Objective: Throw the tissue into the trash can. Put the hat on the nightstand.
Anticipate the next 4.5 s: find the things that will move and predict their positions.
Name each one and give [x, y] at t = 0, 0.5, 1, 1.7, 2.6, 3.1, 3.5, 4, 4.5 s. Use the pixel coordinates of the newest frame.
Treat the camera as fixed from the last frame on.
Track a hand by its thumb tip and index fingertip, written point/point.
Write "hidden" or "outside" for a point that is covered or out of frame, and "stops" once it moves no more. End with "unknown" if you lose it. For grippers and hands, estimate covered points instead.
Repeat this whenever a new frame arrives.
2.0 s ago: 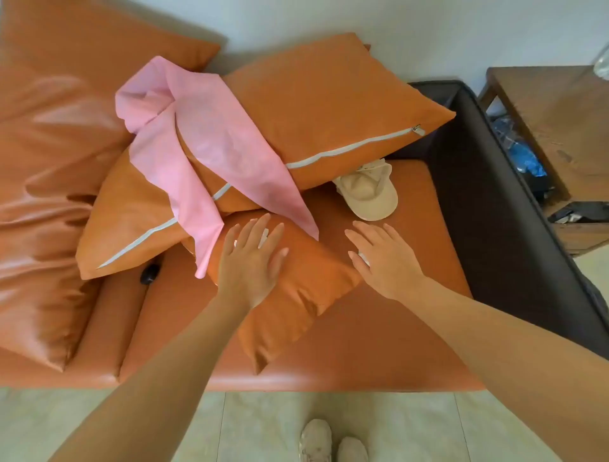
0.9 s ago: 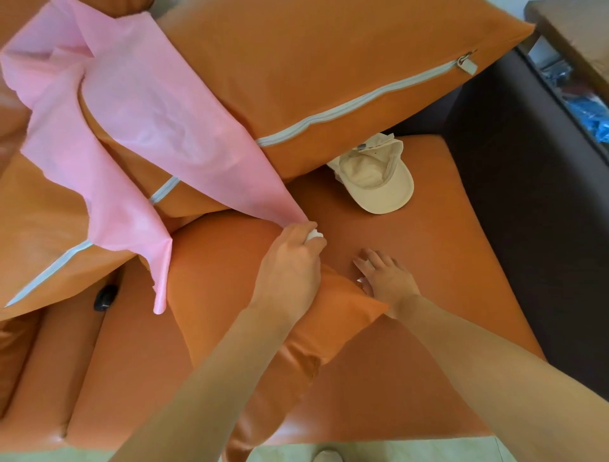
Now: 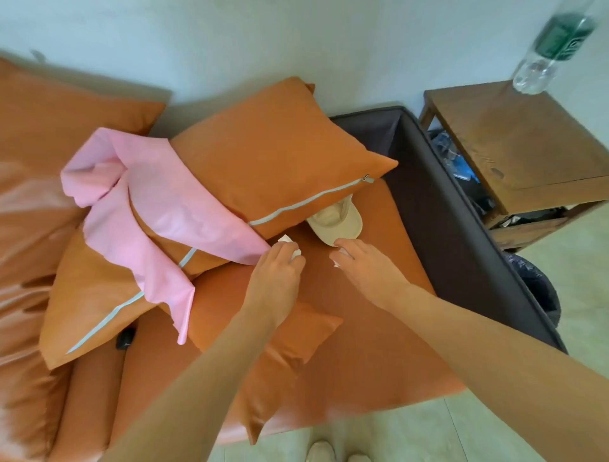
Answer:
crumpled white tissue: [289, 245] [368, 192] [554, 217] hidden hidden hidden hidden hidden hidden
crumpled white tissue: [337, 262] [424, 224] outside outside hidden hidden hidden hidden hidden
left hand: [282, 279]/[293, 268] [356, 245]/[375, 231] [540, 260]/[560, 251] [582, 261]/[585, 250] [551, 275]/[550, 257] [572, 266]/[570, 241] [569, 269]/[564, 240] [553, 264]/[531, 228] [496, 279]/[469, 241]
right hand: [355, 279]/[340, 261] [425, 239]/[414, 220] [591, 262]/[588, 236] [591, 283]/[594, 266] [550, 291]/[550, 270] [572, 280]/[568, 256] [580, 261]/[577, 232] [560, 258]/[553, 222] [493, 275]/[476, 242]

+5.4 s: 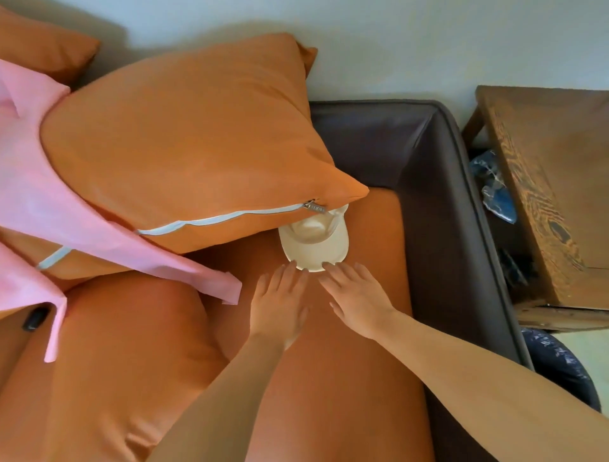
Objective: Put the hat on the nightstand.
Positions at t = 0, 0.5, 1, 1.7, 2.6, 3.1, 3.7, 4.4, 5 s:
beige baseball cap: [315, 237] [315, 237] [312, 246] [323, 273] outside outside outside outside outside
left hand: [309, 307]/[303, 272] [289, 282]/[306, 243] [285, 290]/[297, 262] [318, 322]/[314, 307] outside/[592, 213] outside outside outside outside
right hand: [339, 313]/[329, 285] [340, 274]/[318, 251] [336, 279]/[326, 262] [353, 334]/[338, 307] outside outside outside outside outside

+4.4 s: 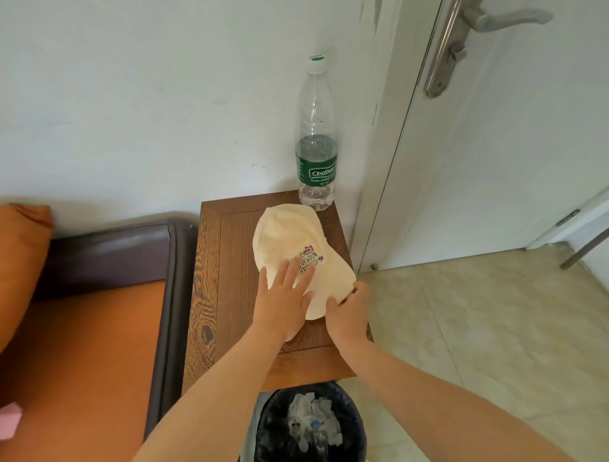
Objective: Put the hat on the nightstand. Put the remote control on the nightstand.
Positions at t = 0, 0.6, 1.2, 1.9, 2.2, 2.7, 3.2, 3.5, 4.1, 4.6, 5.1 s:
beige baseball cap: [301, 257] [298, 255] [319, 257] [318, 253] [310, 255] stops
left hand: [310, 290]/[311, 266] [304, 303]/[298, 272] [307, 290]/[307, 264] [293, 278]/[289, 256] [285, 278]/[282, 257] [271, 295]/[270, 271] [133, 356]/[122, 319] outside outside outside outside
right hand: [334, 298]/[352, 283] [321, 298]/[321, 278] [322, 296]/[325, 267] [301, 289]/[303, 261] [293, 289]/[295, 263] [282, 296]/[286, 276] [159, 348]/[156, 314] [59, 441]/[49, 406] outside outside outside

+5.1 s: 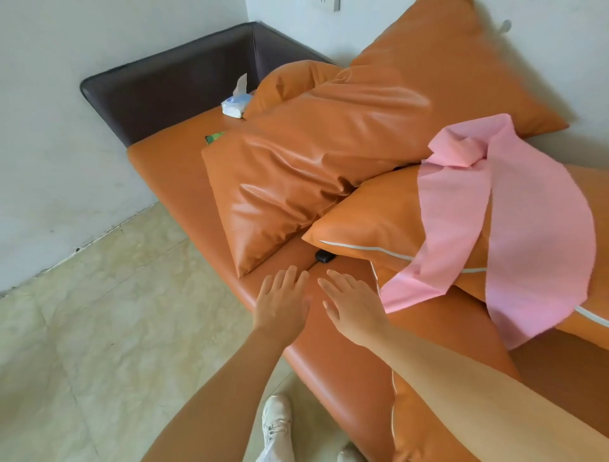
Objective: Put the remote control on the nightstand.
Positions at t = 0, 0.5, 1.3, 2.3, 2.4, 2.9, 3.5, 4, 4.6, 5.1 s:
small black remote control: [325, 255] [325, 255] [324, 268] [351, 293] [376, 296] outside outside outside outside outside
left hand: [309, 299]/[302, 274] [301, 276]/[301, 258] [316, 273]/[319, 255] [337, 297]/[346, 282] [357, 300]/[368, 283] [594, 395]/outside outside outside outside outside
right hand: [328, 302]/[323, 281] [318, 273]/[319, 257] [324, 276]/[323, 268] [354, 313]/[351, 292] [375, 319]/[374, 293] outside outside outside outside outside

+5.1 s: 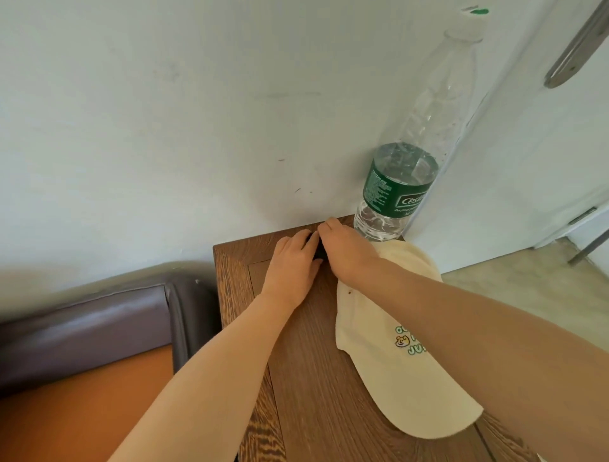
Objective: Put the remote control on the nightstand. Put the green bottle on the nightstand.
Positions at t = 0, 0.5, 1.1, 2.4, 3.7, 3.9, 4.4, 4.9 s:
small black remote control: [320, 247] [330, 225] [331, 221] [328, 232] stops
left hand: [313, 262]/[315, 235] [325, 241]/[320, 232] [318, 248]/[316, 231] outside unknown
right hand: [330, 242]/[319, 231] [340, 241]/[336, 222] [334, 246]/[333, 211] outside unknown

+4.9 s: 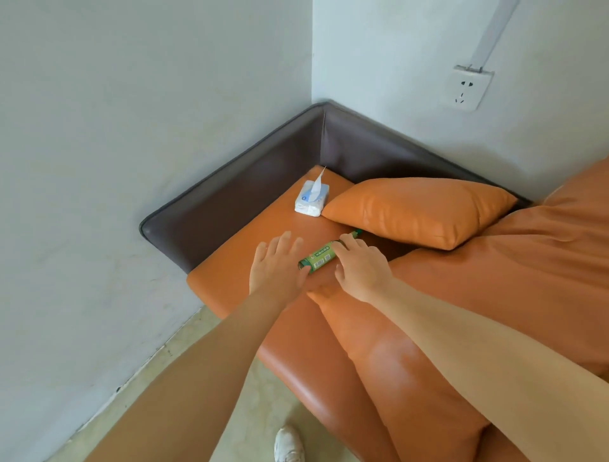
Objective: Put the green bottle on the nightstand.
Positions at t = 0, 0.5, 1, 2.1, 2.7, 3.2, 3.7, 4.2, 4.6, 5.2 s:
slim green bottle: [324, 254] [324, 254] [324, 254] [315, 251] [349, 235] [512, 313] outside outside hidden hidden
left hand: [309, 260]/[301, 229] [320, 245]/[316, 224] [325, 255]/[322, 234] [291, 281]/[299, 252] [312, 258]/[332, 223] [441, 310]/[481, 281] outside outside unknown
right hand: [336, 263]/[332, 241] [335, 250]/[334, 230] [335, 251]/[330, 234] [324, 255]/[316, 239] [360, 262]/[359, 232] [520, 353]/[531, 313] outside outside unknown

